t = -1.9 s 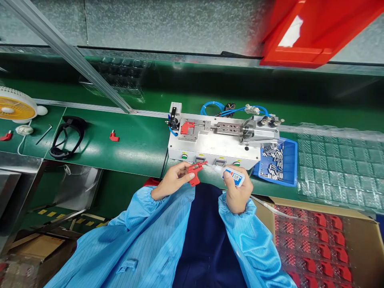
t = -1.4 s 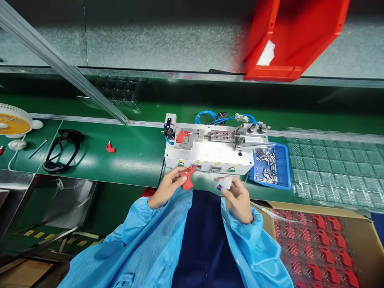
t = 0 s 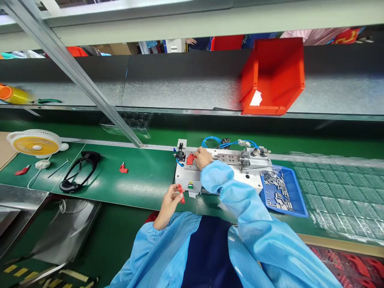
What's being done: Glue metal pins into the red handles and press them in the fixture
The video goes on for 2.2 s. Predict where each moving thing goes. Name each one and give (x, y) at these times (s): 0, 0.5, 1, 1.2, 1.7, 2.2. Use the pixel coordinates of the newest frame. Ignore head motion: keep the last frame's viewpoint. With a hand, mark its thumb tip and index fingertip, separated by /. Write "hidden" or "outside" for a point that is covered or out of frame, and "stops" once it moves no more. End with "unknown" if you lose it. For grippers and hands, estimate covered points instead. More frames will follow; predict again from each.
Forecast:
red plastic handle: (181, 193) (195, 163) (196, 158) (193, 158) (190, 161) (190, 161)
red plastic handle: (191, 158) (213, 167) (218, 178) stops
left hand: (184, 191)/(181, 187) (193, 165)/(194, 160) (193, 161)/(194, 157) (193, 168)/(194, 162) (188, 194)/(188, 196) (188, 187)/(185, 191)
right hand: (194, 157)/(192, 157) (216, 166)/(215, 165) (222, 177)/(221, 176) (225, 177)/(223, 175) (240, 196)/(241, 194) (239, 193)/(240, 193)

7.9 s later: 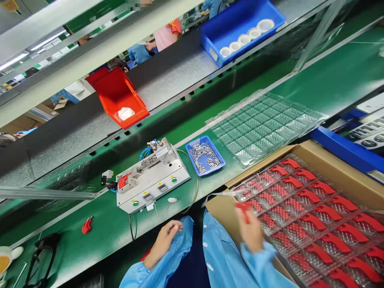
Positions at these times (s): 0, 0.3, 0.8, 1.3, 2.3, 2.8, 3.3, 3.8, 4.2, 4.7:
small white glue bottle: (172, 200) (172, 200) (172, 200) (177, 195) (173, 192) (160, 185) (156, 197) (156, 195) (155, 194) (144, 199)
red plastic handle: (244, 210) (166, 222) (152, 222) (151, 207) (139, 200) (140, 201) (127, 204) (123, 203) stops
left hand: (180, 223)/(181, 225) (163, 221)/(171, 224) (150, 219)/(155, 223) (146, 208)/(150, 211) (135, 199)/(143, 196) (134, 201)/(143, 196) (122, 205)/(130, 198) (117, 205)/(126, 198) stops
right hand: (222, 206)/(216, 204) (162, 230)/(158, 223) (154, 210)/(163, 221) (172, 196)/(175, 195) (161, 193)/(168, 189) (149, 188)/(154, 184) (140, 196)/(148, 194) (142, 195)/(149, 193) (142, 193)/(149, 192) (135, 200)/(135, 193)

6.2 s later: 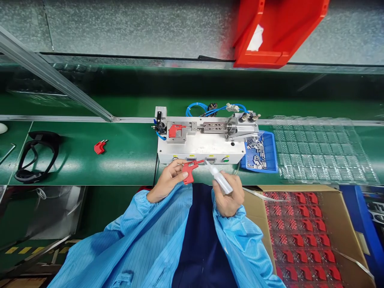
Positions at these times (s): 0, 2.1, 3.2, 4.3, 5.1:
small white glue bottle: (221, 181) (209, 172) stops
red plastic handle: (190, 170) (185, 162) (173, 159) (170, 156) (170, 156)
left hand: (188, 171)/(187, 163) (185, 162)/(184, 156) (173, 158)/(173, 154) (168, 156)/(168, 152) (168, 156)/(169, 152)

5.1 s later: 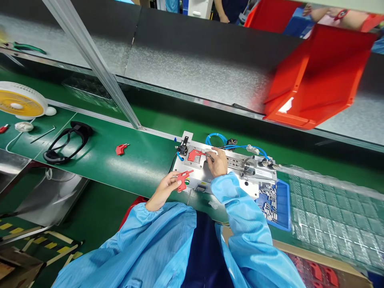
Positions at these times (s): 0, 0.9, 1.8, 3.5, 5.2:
red plastic handle: (182, 179) (183, 193) (187, 202) (217, 182) (221, 179)
left hand: (182, 179)/(182, 175) (184, 193)/(185, 189) (186, 201)/(185, 183) (216, 181)/(219, 177) (216, 223)/(215, 217)
right hand: (208, 156)/(204, 153) (242, 193)/(239, 193) (234, 197)/(234, 197) (234, 217)/(232, 214) unknown

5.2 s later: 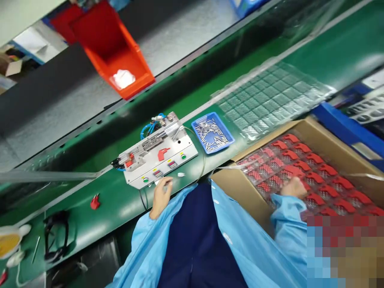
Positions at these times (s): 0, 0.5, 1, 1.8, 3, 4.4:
small white glue bottle: (181, 174) (181, 174) (174, 172) (159, 172) (178, 171) hidden
red plastic handle: (129, 162) (129, 162) (129, 162) (129, 162) (129, 162) (146, 162)
red plastic handle: hidden (155, 191) (141, 188) (140, 181) (141, 180) (128, 170)
left hand: (171, 181)/(173, 179) (156, 186)/(160, 187) (137, 184)/(144, 182) (137, 178)/(143, 177) (141, 178)/(143, 174) (129, 170)/(126, 166)

